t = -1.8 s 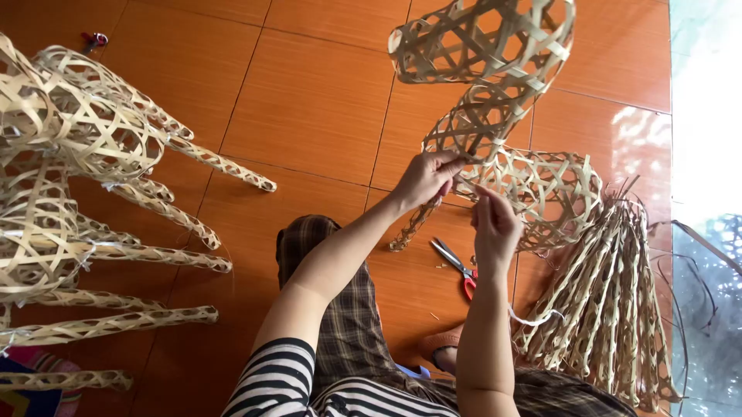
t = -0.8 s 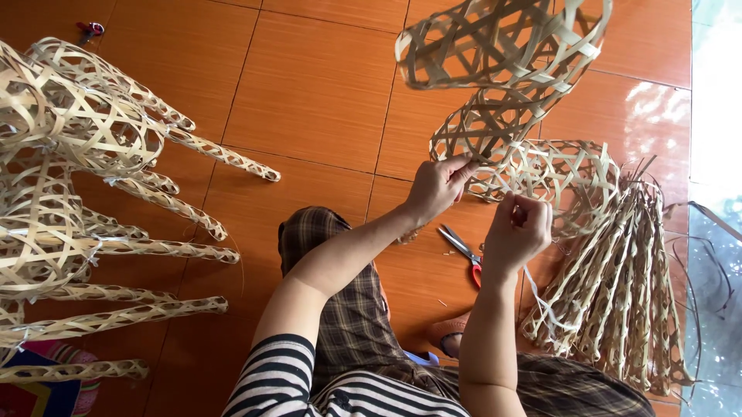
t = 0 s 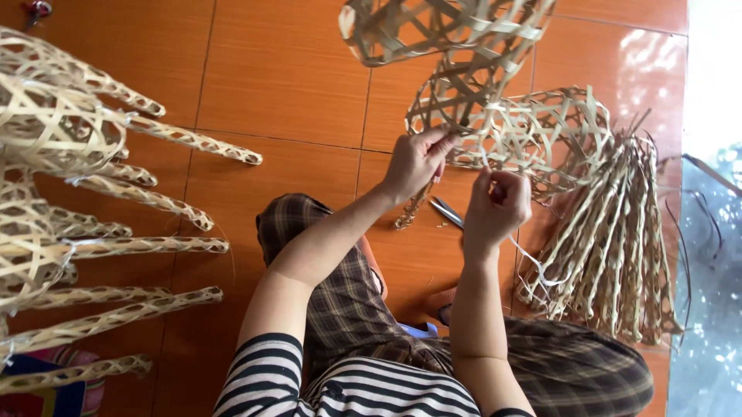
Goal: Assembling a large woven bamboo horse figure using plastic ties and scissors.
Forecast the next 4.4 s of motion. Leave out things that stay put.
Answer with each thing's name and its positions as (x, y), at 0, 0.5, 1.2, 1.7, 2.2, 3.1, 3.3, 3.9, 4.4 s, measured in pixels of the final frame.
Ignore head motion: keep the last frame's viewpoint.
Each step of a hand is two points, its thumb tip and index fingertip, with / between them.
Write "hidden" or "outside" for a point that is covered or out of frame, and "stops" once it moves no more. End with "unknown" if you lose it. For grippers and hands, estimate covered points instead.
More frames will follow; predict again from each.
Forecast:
white plastic tie: (529, 259) (528, 257) (508, 251) (503, 260) (506, 271) (515, 253) (518, 245) (515, 246) (512, 251)
left hand: (455, 140)/(465, 132) (453, 139)/(461, 132) (459, 148)/(467, 138) (454, 150)/(463, 137) (448, 142)/(445, 137) (446, 183)/(448, 175) (467, 178)/(457, 176) (444, 153)/(443, 142) (441, 169)/(444, 162)
right hand: (487, 168)/(491, 182) (483, 166)/(488, 180) (467, 150)/(465, 143) (459, 151)/(450, 146) (459, 155)/(458, 139) (466, 159)/(468, 147) (464, 168)/(476, 149) (465, 165)/(467, 151) (466, 163)/(459, 156)

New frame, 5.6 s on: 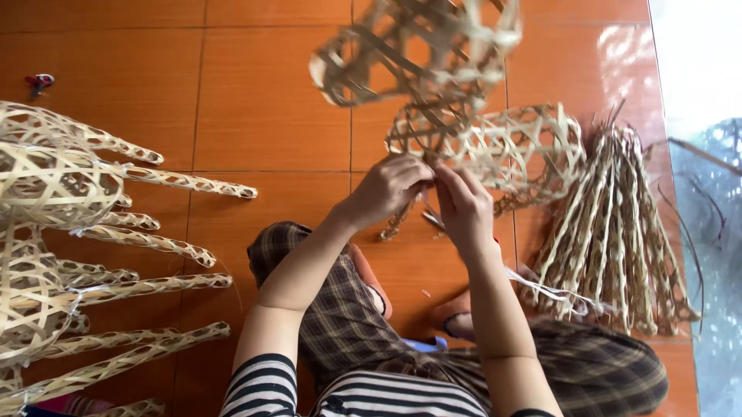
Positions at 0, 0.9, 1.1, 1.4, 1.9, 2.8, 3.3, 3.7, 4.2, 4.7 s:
woven bamboo horse figure: (458, 114) (445, 119) (441, 114) (435, 119) (441, 123) (458, 110) (456, 111) (458, 113) (471, 122) (460, 122)
white plastic tie: (522, 280) (452, 247) (452, 246) (438, 236) (443, 215) (482, 271) (439, 227) (471, 207) (511, 264) (499, 254)
left hand: (427, 186)/(429, 177) (427, 191)/(430, 185) (427, 191)/(421, 192) (422, 195)/(425, 184) (439, 202)/(439, 202) (440, 171)/(436, 170) (434, 179)/(435, 175) (427, 184)/(439, 177) (428, 188)/(436, 179) (431, 192)/(435, 181)
right hand: (440, 178)/(438, 167) (434, 184)/(426, 166) (432, 187)/(432, 176) (443, 182)/(445, 186) (466, 179)/(462, 186) (453, 183)/(461, 173) (430, 221)/(431, 216) (477, 191)/(460, 192) (450, 203)/(466, 175) (442, 189)/(444, 189)

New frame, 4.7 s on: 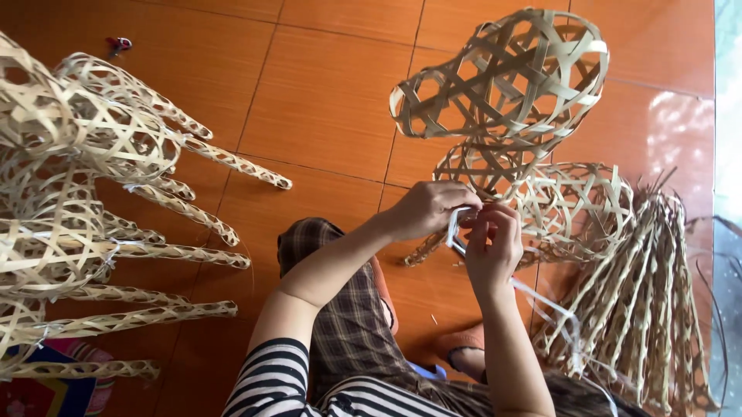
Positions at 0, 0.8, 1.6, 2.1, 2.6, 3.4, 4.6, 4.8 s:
woven bamboo horse figure: (516, 153) (512, 151) (510, 151) (511, 151) (516, 149) (524, 163) (528, 171) (524, 171)
white plastic tie: (527, 290) (525, 290) (527, 310) (532, 330) (471, 295) (473, 268) (487, 225) (490, 217)
left hand: (471, 215)/(478, 204) (465, 208)/(481, 178) (473, 211)/(480, 178) (470, 204)/(475, 195) (465, 206)/(467, 194) (470, 211)/(473, 207) (464, 204)/(457, 200) (464, 201)/(457, 199)
right hand: (482, 214)/(485, 214) (474, 211)/(475, 207) (475, 206)/(479, 201) (472, 215)/(469, 210) (474, 206)/(473, 201) (488, 211)/(489, 206) (496, 214)/(500, 211) (502, 215)/(507, 215)

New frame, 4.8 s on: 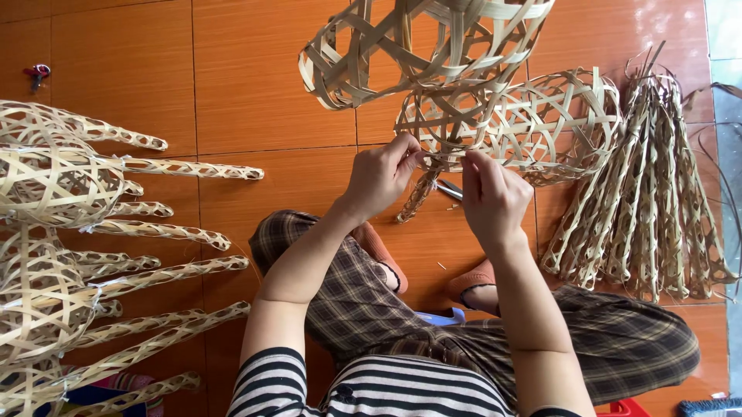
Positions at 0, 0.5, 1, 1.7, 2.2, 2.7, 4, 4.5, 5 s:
woven bamboo horse figure: (478, 102) (476, 94) (469, 97) (448, 63) (458, 67) (466, 82) (457, 78) (462, 80) (453, 86)
red-handled scissors: (452, 192) (452, 192) (452, 192) (471, 228) (498, 252) (433, 191) (448, 223) (448, 189) (492, 228)
white plastic tie: (454, 162) (472, 241) (431, 247) (427, 225) (432, 240) (425, 246) (434, 243) (438, 255) (440, 283)
left hand: (423, 153)/(416, 153) (431, 162)/(434, 160) (432, 169)/(425, 165) (412, 145)/(406, 141) (422, 148)/(416, 149) (423, 159)/(416, 159) (418, 156)/(412, 155) (421, 165)/(420, 163) (414, 156)/(410, 149)
right hand: (466, 157)/(471, 156) (472, 145)/(453, 143) (422, 192)/(422, 190) (468, 225)/(471, 220) (503, 264)/(498, 237) (430, 203)/(435, 181) (449, 222)/(450, 216) (468, 208)/(433, 200) (472, 223)/(475, 218)

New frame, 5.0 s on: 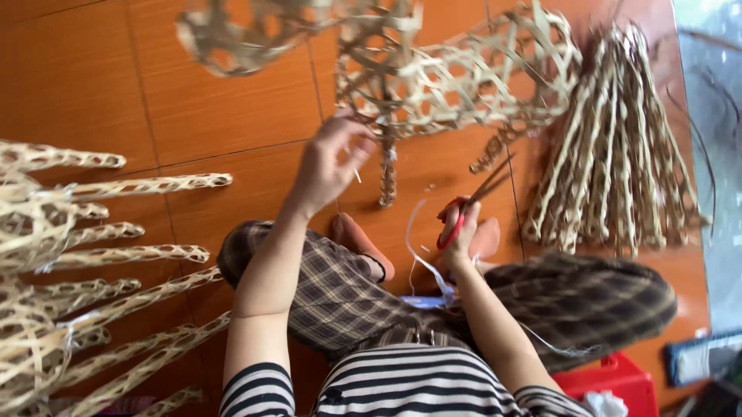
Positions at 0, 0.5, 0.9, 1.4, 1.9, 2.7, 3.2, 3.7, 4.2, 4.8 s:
woven bamboo horse figure: (400, 64) (373, 64) (374, 66) (370, 61) (384, 63) (376, 60) (378, 45) (376, 44) (368, 34) (353, 41)
red-handled scissors: (470, 203) (436, 208) (426, 214) stops
white plastic tie: (427, 264) (484, 256) (516, 229) (593, 103) (564, 73) (562, 135) (519, 203) (553, 159) (446, 245) (489, 243)
woven bamboo leg tube: hidden hidden hidden hidden hidden hidden hidden (564, 121) (410, 156) (330, 171)
left hand: (372, 143)/(368, 136) (358, 136)/(353, 120) (357, 143)/(350, 132) (366, 139)/(344, 114) (370, 135)/(350, 111) (368, 129)/(351, 101) (360, 121)/(343, 98) (352, 107)/(329, 90) (333, 105)/(346, 90) (361, 105)/(359, 112)
right hand: (451, 201)/(454, 195) (426, 218)/(441, 215) (527, 205)/(540, 205) (537, 46)/(545, 27) (505, 29)/(509, 5) (509, 14)/(516, 18) (503, 215)/(522, 202) (560, 161)/(549, 149) (410, 237)/(401, 227) (450, 260)/(455, 258)

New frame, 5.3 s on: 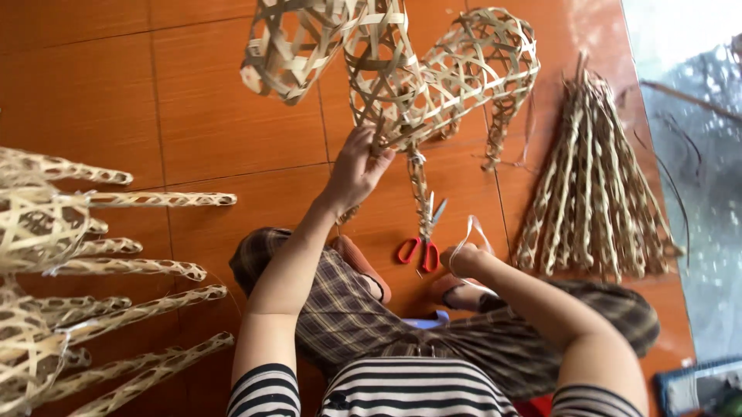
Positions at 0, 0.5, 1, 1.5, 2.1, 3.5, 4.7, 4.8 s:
woven bamboo horse figure: (400, 75) (439, 91) (446, 102) (460, 78) (500, 112) (514, 136) stops
white plastic tie: (475, 232) (485, 278) (516, 256) (522, 257) stops
woven bamboo leg tube: (359, 185) (383, 182) (388, 184) (376, 177) (340, 179) (360, 180) (366, 172) (368, 168)
left hand: (391, 152)/(384, 159) (406, 169)/(404, 160) (413, 180)/(413, 164) (397, 180)/(404, 163) (394, 156)/(394, 128) (433, 163)/(426, 148) (424, 161)/(421, 162) (422, 157)/(423, 155)
right hand: (449, 264)/(445, 261) (444, 258)/(442, 258) (448, 209)/(460, 190) (458, 140)/(487, 118) (490, 157)/(499, 132) (493, 176)/(501, 151) (254, 365)/(282, 352) (257, 377)/(265, 383)

